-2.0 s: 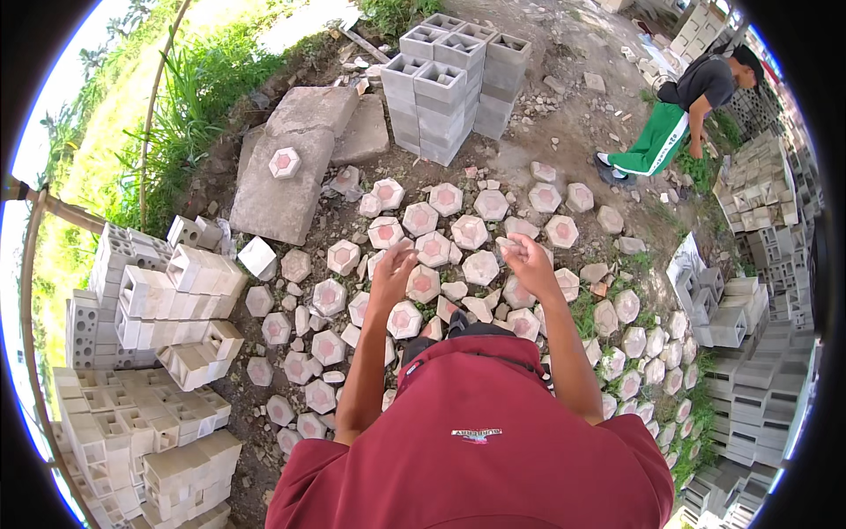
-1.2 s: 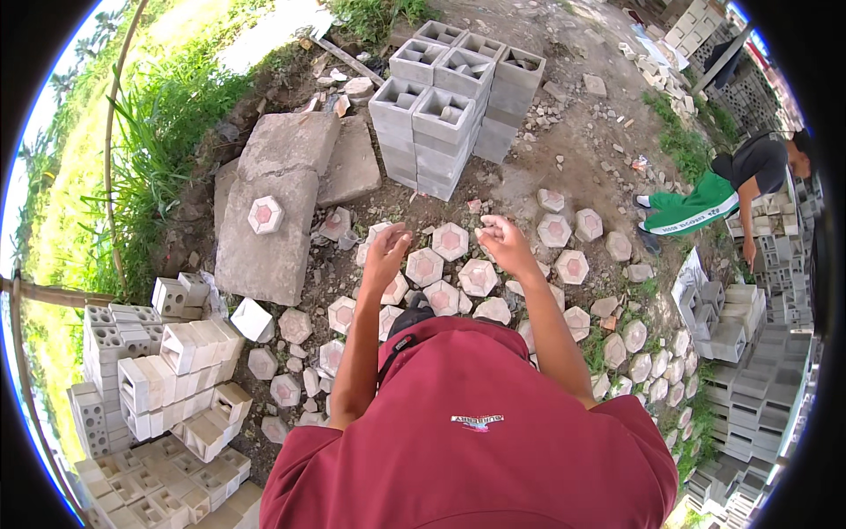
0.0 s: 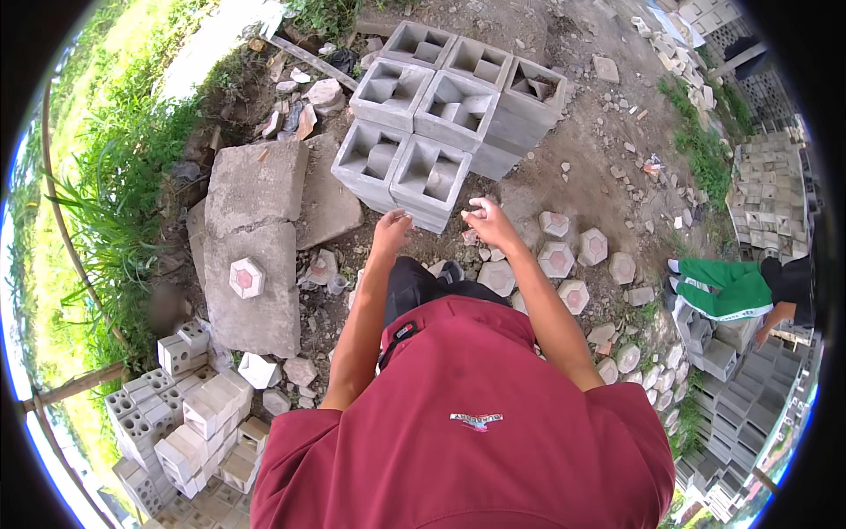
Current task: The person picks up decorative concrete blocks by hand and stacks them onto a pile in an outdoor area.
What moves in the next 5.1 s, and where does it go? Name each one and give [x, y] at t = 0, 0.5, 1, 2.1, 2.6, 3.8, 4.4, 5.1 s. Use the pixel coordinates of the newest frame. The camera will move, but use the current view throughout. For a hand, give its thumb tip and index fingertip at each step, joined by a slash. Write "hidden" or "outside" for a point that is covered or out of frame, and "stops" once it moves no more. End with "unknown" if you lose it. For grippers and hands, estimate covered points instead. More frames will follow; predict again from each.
square gray decorative concrete block: [430, 176] [430, 176] [435, 182] [435, 184] [444, 214] [458, 424] [477, 498] outside
left hand: [409, 215]/[407, 211] [420, 197]/[417, 207] [434, 199]/[429, 208] [439, 211]/[423, 210] [464, 236]/[449, 241] [497, 443]/[490, 431] [525, 502]/[517, 481] outside/[526, 528]
right hand: [465, 213]/[472, 203] [468, 178]/[473, 181] [460, 174]/[470, 178] [459, 174]/[462, 179] [469, 186]/[466, 182] [417, 424]/[418, 413] [430, 517]/[447, 503] outside

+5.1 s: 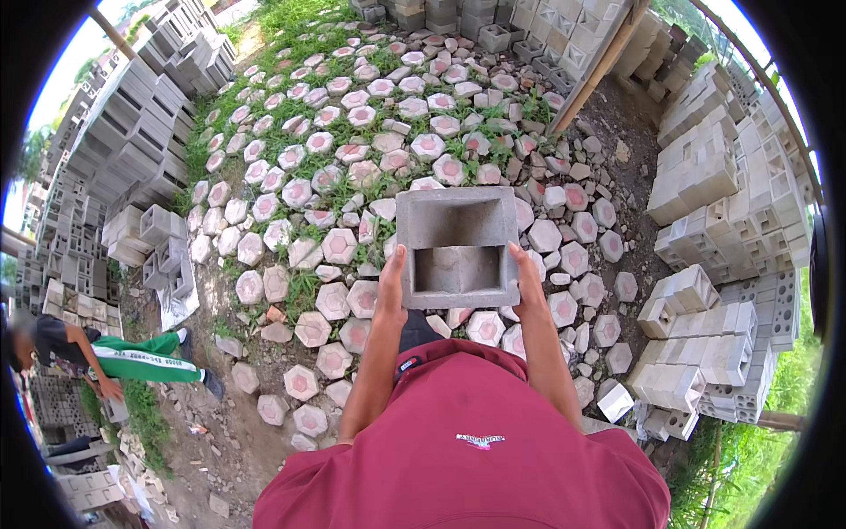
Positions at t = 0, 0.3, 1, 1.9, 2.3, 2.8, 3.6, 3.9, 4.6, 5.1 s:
square gray decorative concrete block: [456, 247] [415, 154] [436, 49] outside outside outside outside outside [510, 5] [514, 12]
left hand: [395, 249]/[405, 249] [377, 159]/[377, 164] [407, 73]/[412, 67] [427, 8]/[434, 8] outside/[440, 0] outside outside outside [496, 7]/[497, 10] [503, 15]/[495, 16]
right hand: [514, 247]/[499, 241] [465, 164]/[461, 165] [463, 62]/[470, 64] [461, 11]/[468, 19] [464, 2]/[468, 8] outside outside outside [513, 17]/[512, 20] [516, 23]/[516, 26]

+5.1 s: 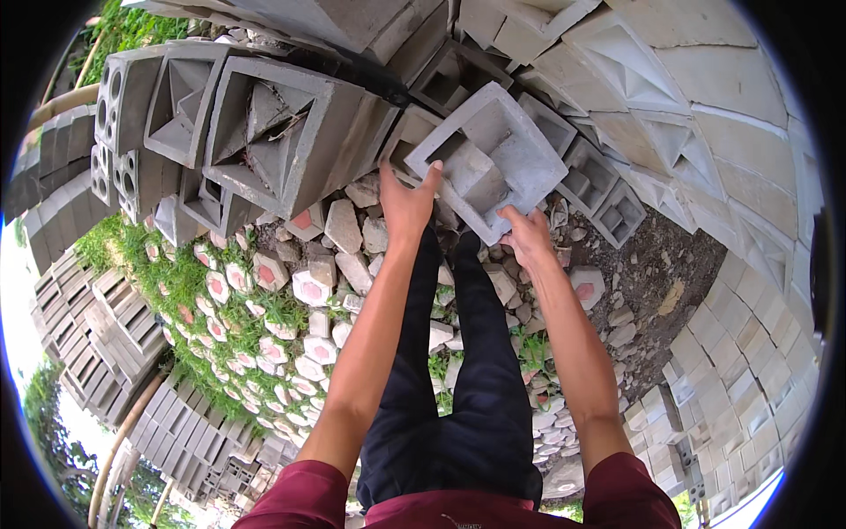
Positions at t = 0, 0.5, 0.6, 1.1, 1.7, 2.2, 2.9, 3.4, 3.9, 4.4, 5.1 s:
square gray decorative concrete block: [486, 161] [477, 91] [473, 87] [466, 83] [458, 83] [462, 88] [462, 88] hidden hidden hidden hidden
left hand: [438, 170]/[405, 159] [458, 109]/[454, 118] [454, 104]/[449, 112] [445, 100]/[442, 107] [439, 102]/[435, 114] [433, 132]/[432, 130] [345, 278]/[343, 266] [282, 385]/[280, 373] [303, 468]/[302, 459] [293, 483]/[294, 478] [315, 514]/[318, 509]
right hand: [500, 208]/[500, 204] [492, 126]/[494, 123] [488, 119]/[491, 116] [479, 114]/[486, 112] [477, 113]/[483, 112] [497, 127]/[495, 126] [390, 246]/[396, 236] [262, 368]/[262, 352] [251, 457]/[251, 447] [245, 471]/[248, 464] [283, 509]/[288, 505]

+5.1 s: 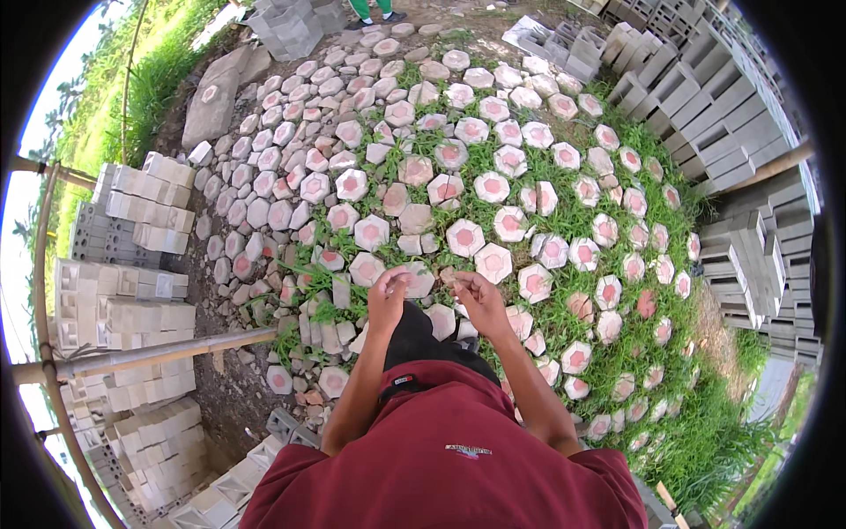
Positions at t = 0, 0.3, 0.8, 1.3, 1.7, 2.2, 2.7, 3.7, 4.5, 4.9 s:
left hand: [403, 278]/[405, 270] [384, 224]/[387, 217] [314, 143]/[317, 140] [280, 110]/[282, 109] [261, 77]/[263, 77] [241, 70]/[243, 69] [215, 70]/[218, 69] [229, 35]/[232, 35] [222, 22]/[225, 22] [234, 12]/[237, 12]
right hand: [459, 286]/[457, 276] [429, 223]/[427, 218] [372, 121]/[371, 124] [320, 73]/[320, 78] [294, 47]/[295, 51] [268, 46]/[271, 49] [248, 42]/[251, 45] [243, 22]/[245, 25] [242, 7]/[251, 5] [251, 5]/[261, 2]

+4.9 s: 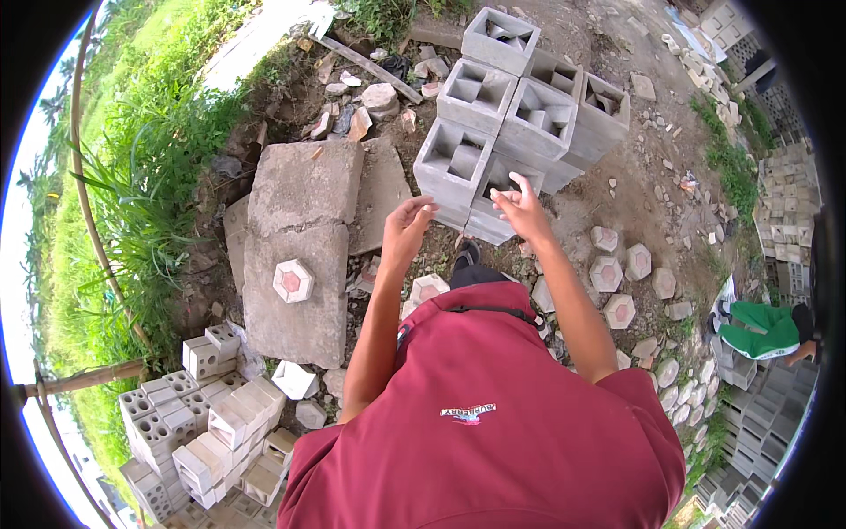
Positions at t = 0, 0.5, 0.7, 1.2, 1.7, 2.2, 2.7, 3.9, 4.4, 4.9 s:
square gray decorative concrete block: [453, 159] [455, 163] [456, 174] [462, 194] [452, 197] [483, 176] [563, 262] [593, 444] [562, 500] outside
left hand: [424, 205]/[428, 199] [435, 140]/[430, 134] [432, 159]/[422, 141] [433, 173]/[426, 163] [422, 176]/[424, 161] [446, 146]/[450, 122] [545, 225]/[571, 202] [661, 440]/[643, 444] [610, 515]/[603, 507] outside
right hand: [491, 193]/[509, 177] [476, 149]/[494, 142] [472, 169]/[493, 165] [467, 192]/[493, 182] [466, 200]/[484, 184] [488, 194]/[515, 180] [556, 296]/[585, 293] [589, 487]/[573, 478] outside outside

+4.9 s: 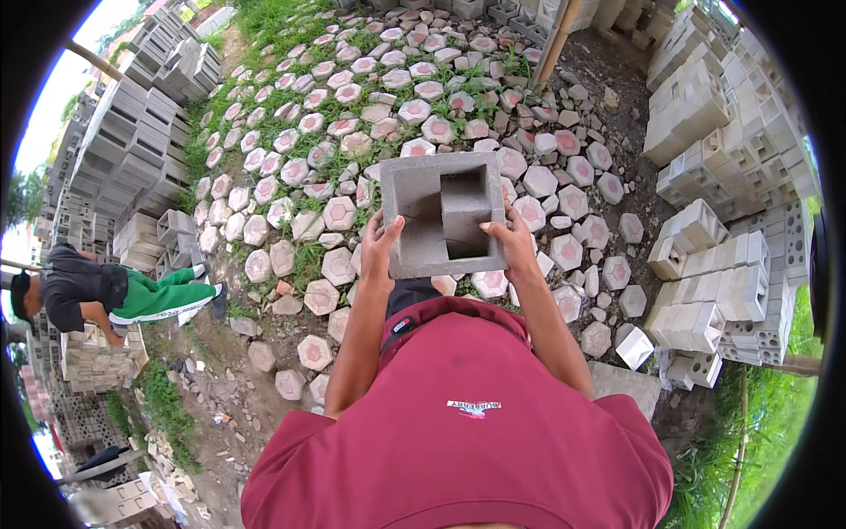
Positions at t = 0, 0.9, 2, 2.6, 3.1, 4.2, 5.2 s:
square gray decorative concrete block: [444, 214] [387, 36] outside outside outside outside outside
left hand: [399, 219]/[391, 210] [360, 39]/[351, 42] outside outside outside outside outside
right hand: [486, 225]/[495, 201] [414, 39]/[427, 37] outside outside outside outside outside

